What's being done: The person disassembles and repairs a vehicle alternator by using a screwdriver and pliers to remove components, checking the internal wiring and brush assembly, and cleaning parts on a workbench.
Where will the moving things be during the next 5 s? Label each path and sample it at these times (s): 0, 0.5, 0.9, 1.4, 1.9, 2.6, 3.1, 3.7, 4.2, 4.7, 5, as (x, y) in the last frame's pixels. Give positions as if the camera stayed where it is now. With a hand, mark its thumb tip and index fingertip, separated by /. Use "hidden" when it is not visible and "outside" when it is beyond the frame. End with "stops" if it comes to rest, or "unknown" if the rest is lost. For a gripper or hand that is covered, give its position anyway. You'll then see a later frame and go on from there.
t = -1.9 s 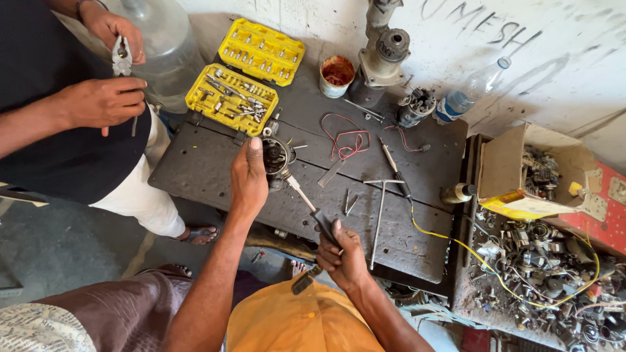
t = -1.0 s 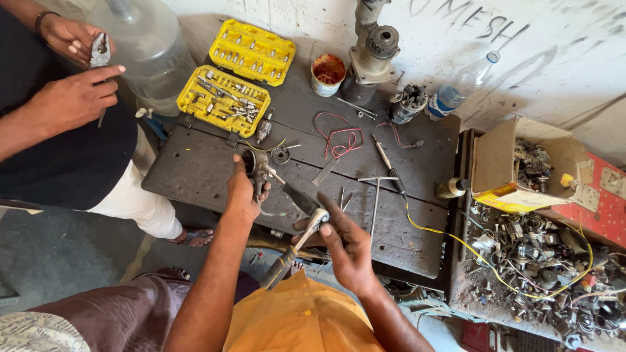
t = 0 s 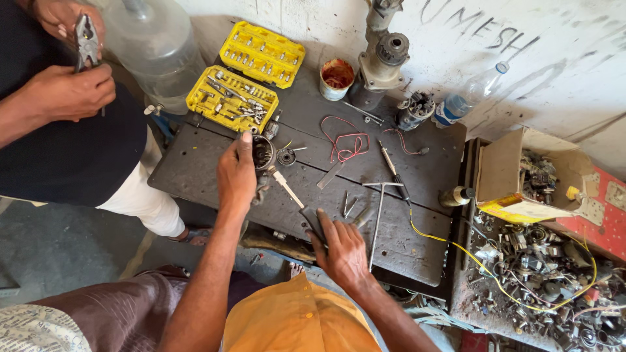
round metal brush housing: (261, 154) (266, 155) (273, 154) (305, 170) (324, 192) (273, 156) (279, 155) (297, 163) (308, 180) (295, 195) (290, 193)
socket screwdriver with attached ratchet handle: (313, 222) (316, 223) (322, 230) (333, 230) (339, 231) (337, 229) (339, 231) (344, 232) (335, 259) (318, 270) (327, 268)
left hand: (247, 138)/(262, 153) (247, 140)/(263, 158) (254, 139)/(271, 149) (289, 159)/(295, 150) (310, 202)/(317, 168) (273, 150)/(273, 132) (287, 160)/(280, 132) (309, 181)/(301, 151) (310, 201)/(313, 174) (303, 211)/(305, 191) (300, 209)/(298, 194)
right hand: (311, 236)/(322, 211) (326, 231)/(323, 221) (343, 220)/(317, 230) (350, 222)/(325, 233) (356, 218)/(331, 233) (368, 229)/(327, 234) (365, 229)/(329, 233) (360, 229)/(335, 233) (350, 261)/(329, 258) (322, 271)/(308, 271) (317, 271)/(319, 268)

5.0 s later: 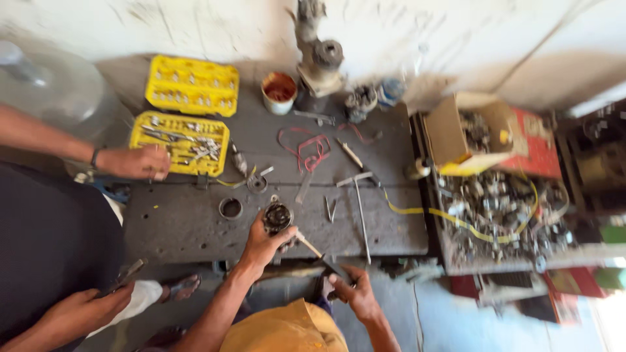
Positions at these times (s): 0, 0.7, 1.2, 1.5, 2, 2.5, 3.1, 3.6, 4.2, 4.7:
round metal brush housing: (277, 217) (247, 137) (256, 238) (298, 225) (335, 184) (291, 157) (305, 162) (315, 160) (322, 161) (327, 164)
socket screwdriver with attached ratchet handle: (336, 269) (359, 229) (391, 223) (426, 231) (433, 203) (392, 225) (376, 224) (372, 226) (372, 235) (366, 239)
short gray cable with connector: hidden (295, 171) (296, 261) (330, 254) (370, 224) (324, 170) (339, 149) (350, 165) (350, 171) hidden
left hand: (294, 229)/(284, 215) (274, 149)/(266, 138) (269, 244)/(267, 232) (306, 228)/(305, 218) (347, 194)/(344, 184) (297, 159)/(293, 151) (321, 172)/(302, 145) (331, 169)/(315, 154) (341, 163)/(323, 151) (351, 166)/(331, 149)
right hand: (330, 277)/(328, 272) (369, 239)/(356, 224) (404, 255)/(392, 210) (434, 243)/(420, 211) (441, 246)/(435, 210) (409, 231)/(391, 224) (394, 219)/(366, 228) (379, 234)/(358, 228) (365, 244)/(369, 224) (355, 248)/(370, 225)

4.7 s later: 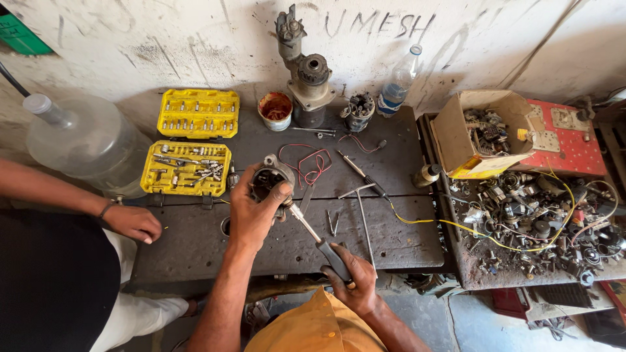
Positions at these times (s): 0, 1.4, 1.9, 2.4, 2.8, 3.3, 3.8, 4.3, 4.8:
round metal brush housing: (271, 183) (270, 175) (250, 150) (251, 153) (277, 161) (284, 168) (312, 180) (304, 184) (276, 173)
socket screwdriver with attached ratchet handle: (334, 259) (345, 248) (355, 236) (371, 245) (353, 245) (341, 255) (336, 235) (339, 224) (348, 230)
short gray cable with connector: hidden (302, 179) (303, 180) (304, 181) (320, 166) (316, 181) (307, 190) (299, 198) (291, 206)
left hand: (290, 184)/(280, 169) (283, 179)/(276, 160) (280, 150)/(255, 141) (256, 145)/(254, 150) (290, 163)/(280, 150) (307, 167)/(287, 160) (340, 183)/(304, 165) (332, 187)/(295, 172) (285, 179)/(276, 167)
right hand: (324, 269)/(335, 244) (351, 256)/(338, 245) (360, 254)/(351, 233) (369, 258)/(367, 235) (378, 250)/(350, 249) (331, 260)/(347, 236) (325, 245)/(345, 224) (330, 232)/(336, 216) (339, 233)/(350, 218)

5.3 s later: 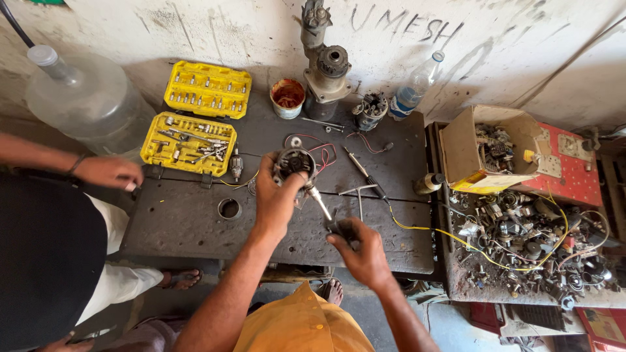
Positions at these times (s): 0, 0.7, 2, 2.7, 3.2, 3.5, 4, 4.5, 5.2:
round metal brush housing: (294, 167) (295, 179) (241, 211) (274, 233) (268, 224) (268, 227) (255, 228) (231, 223) (267, 224)
socket screwdriver with attached ratchet handle: (337, 230) (327, 241) (295, 220) (301, 226) stops
left hand: (303, 175)/(292, 157) (303, 185)/(293, 163) (249, 215)/(242, 207) (281, 236)/(271, 224) (274, 228)/(269, 219) (275, 229)/(269, 220) (260, 229)/(263, 225) (237, 224)/(243, 218) (272, 224)/(279, 218)
right hand: (330, 238)/(338, 230) (318, 253)/(323, 241) (279, 218)/(281, 218) (284, 251)/(294, 247) (287, 239)/(294, 232) (289, 239)/(293, 233) (275, 234)/(278, 218) (254, 222)/(261, 222) (289, 232)/(292, 225)

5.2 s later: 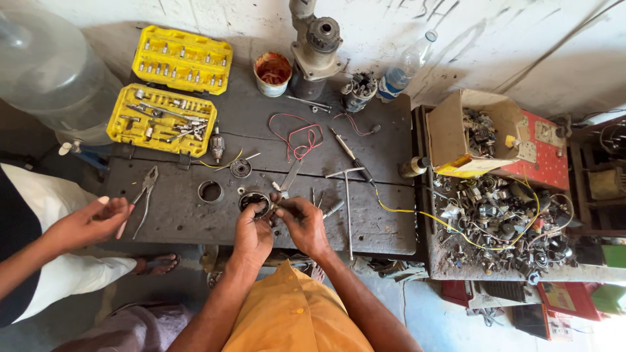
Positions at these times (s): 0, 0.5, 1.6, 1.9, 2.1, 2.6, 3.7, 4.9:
round metal brush housing: (255, 204) (256, 205) (253, 203) (254, 206) (251, 205) (252, 205) (242, 194) (229, 215)
short gray cable with connector: hidden hidden hidden hidden hidden hidden (279, 210) (312, 202)
left hand: (261, 204)/(268, 198) (262, 204)/(270, 198) (259, 203)/(267, 196) (260, 208)/(268, 201) (257, 204)/(266, 199) (258, 204)/(266, 200) (249, 194)/(254, 190) (220, 210)/(224, 201)
right hand: (280, 212)/(282, 205) (283, 213)/(284, 205) (279, 211)/(281, 208) (278, 209)/(279, 208) (275, 212)/(277, 204) (275, 204)/(275, 209) (277, 198)/(274, 205) (296, 213)/(304, 204)

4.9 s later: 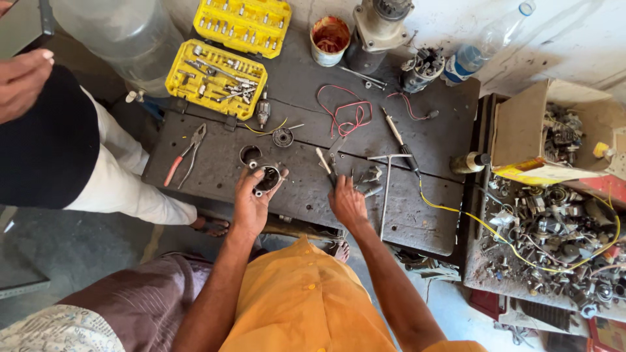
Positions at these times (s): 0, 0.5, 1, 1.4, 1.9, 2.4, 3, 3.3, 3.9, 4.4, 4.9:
round metal brush housing: (266, 179) (245, 156) (261, 147) (270, 143) (273, 153) (275, 155) (278, 140) (281, 143) (286, 141) (284, 137) (281, 130)
socket screwdriver with attached ratchet handle: (335, 181) (334, 198) (333, 200) (338, 197) (337, 201) (331, 203) (335, 193) (340, 207) (342, 190) (348, 184) (350, 170)
left hand: (259, 173)/(264, 165) (254, 162)/(258, 152) (266, 154)/(263, 123) (277, 148)/(277, 132) (281, 155)/(286, 147) (281, 160)/(283, 156) (284, 145)/(285, 137) (287, 149)/(287, 138) (293, 145)/(290, 134) (290, 140)/(288, 134) (289, 131)/(290, 132)
right hand: (332, 189)/(341, 182) (332, 201)/(328, 189) (338, 187)/(325, 194) (342, 185)/(331, 194) (339, 198)/(331, 192) (336, 208)/(331, 189) (331, 202)/(332, 181) (339, 203)/(328, 197) (334, 194)/(335, 186) (361, 183)/(361, 173) (359, 177)/(356, 176)

